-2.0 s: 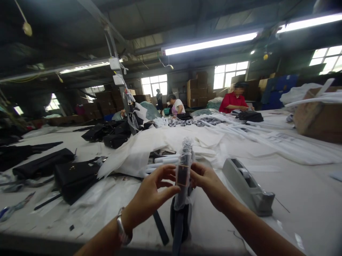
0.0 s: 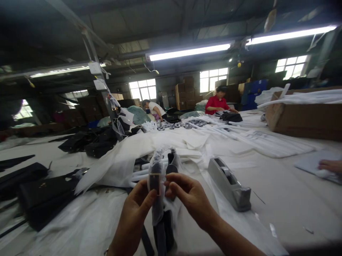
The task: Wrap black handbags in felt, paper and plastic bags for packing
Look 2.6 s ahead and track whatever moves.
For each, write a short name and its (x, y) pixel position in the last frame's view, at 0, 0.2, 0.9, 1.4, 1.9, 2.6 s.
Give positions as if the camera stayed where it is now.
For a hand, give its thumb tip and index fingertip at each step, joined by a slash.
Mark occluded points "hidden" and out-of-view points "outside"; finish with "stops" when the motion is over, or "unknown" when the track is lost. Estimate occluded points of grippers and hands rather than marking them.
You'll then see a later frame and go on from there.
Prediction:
black handbag with plastic-wrapped handle: (163, 217) (165, 210) (166, 192) (165, 192) (173, 190) (166, 193)
coiled strap in plastic wrap: (160, 178) (166, 172) (167, 159) (168, 159) (174, 156) (162, 159)
left hand: (157, 188)/(158, 181) (161, 185)/(163, 178) (162, 160)/(168, 157) (161, 162)/(166, 154) (176, 157)/(181, 150) (161, 159)/(161, 154)
right hand: (171, 183)/(167, 178) (176, 173)/(168, 175) (170, 153)/(162, 164) (172, 155)/(163, 160) (179, 154)/(169, 158) (167, 155)/(162, 161)

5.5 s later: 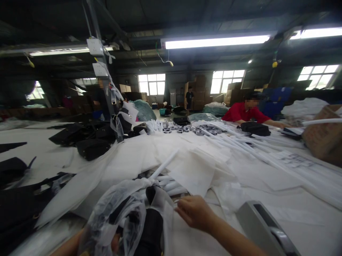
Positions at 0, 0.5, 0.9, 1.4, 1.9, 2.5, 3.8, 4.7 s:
coiled strap in plastic wrap: hidden hidden hidden (133, 246) outside outside outside outside
small cardboard strip: hidden hidden hidden hidden (195, 242) hidden outside outside

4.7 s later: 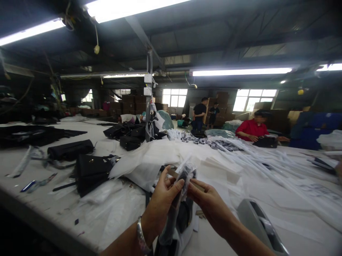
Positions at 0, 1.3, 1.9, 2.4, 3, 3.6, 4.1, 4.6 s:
black handbag with plastic-wrapped handle: (179, 220) (184, 219) (180, 225) (186, 223) (190, 223) (191, 233) stops
coiled strap in plastic wrap: (185, 181) (191, 178) (188, 182) (192, 180) (194, 182) (194, 184) (191, 186) (195, 189)
small cardboard strip: (174, 174) (182, 181) (181, 183) (181, 184) (184, 190) (186, 190) (185, 188) (187, 190)
left hand: (183, 178)/(172, 166) (184, 185)/(185, 177) (186, 184)/(185, 177) (183, 189)/(184, 180) (184, 195)/(186, 185) (181, 198)/(187, 188) (182, 198)/(187, 185) (193, 193)/(187, 188)
right hand: (188, 183)/(179, 175) (187, 188)/(188, 188) (187, 187)/(183, 184) (184, 190)/(181, 186) (187, 184)/(185, 187) (187, 187)/(185, 189) (189, 192)/(184, 189) (192, 193)/(186, 194)

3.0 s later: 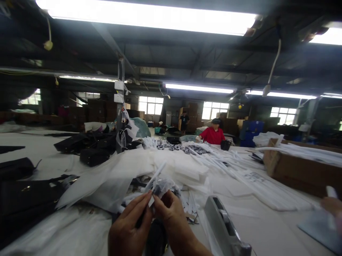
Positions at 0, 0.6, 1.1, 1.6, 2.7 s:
black handbag with plastic-wrapped handle: (156, 237) (155, 247) (154, 249) (157, 248) (162, 232)
left hand: (151, 207)/(154, 195) (147, 212)/(154, 198) (148, 211)/(154, 196) (159, 203)/(156, 199) (158, 200)/(151, 194)
right hand: (154, 195)/(153, 198) (153, 198)/(153, 201) (155, 202)/(151, 201) (158, 203)/(154, 206) (255, 242)/(250, 246)

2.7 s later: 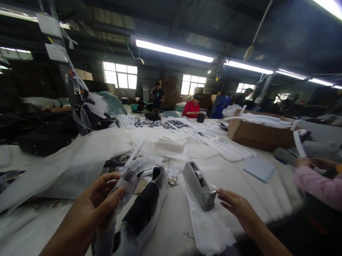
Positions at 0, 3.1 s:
coiled strap in plastic wrap: (133, 178) (144, 184)
small cardboard strip: (126, 186) (135, 191)
left hand: (128, 184)/(121, 177) (133, 198)/(131, 182)
right hand: (220, 189)/(215, 191) (135, 194)/(132, 190)

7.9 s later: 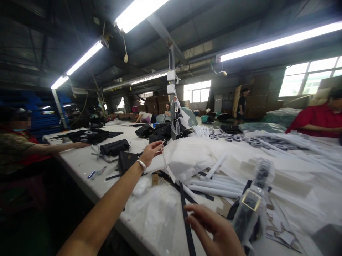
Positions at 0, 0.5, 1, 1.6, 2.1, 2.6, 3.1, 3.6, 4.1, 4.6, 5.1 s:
black handbag with plastic-wrapped handle: (250, 213) (250, 213) (250, 213) (250, 213) (250, 213) (250, 213) (246, 248) (245, 248) (254, 241) (272, 241) (263, 254)
white hang tag with string: (169, 169) (181, 180) (214, 217) (242, 244) (210, 247) outside (262, 251) (256, 250) (260, 255) (261, 254) (263, 229)
left hand: (162, 144)/(163, 143) (179, 156)/(179, 151) (189, 181)/(188, 172) (204, 213)/(210, 206) (223, 209)/(221, 200) (252, 233)/(247, 221) (262, 232)/(261, 229) (245, 219)/(244, 222) (222, 200)/(222, 201) (233, 217)/(232, 207) (255, 232)/(257, 216)

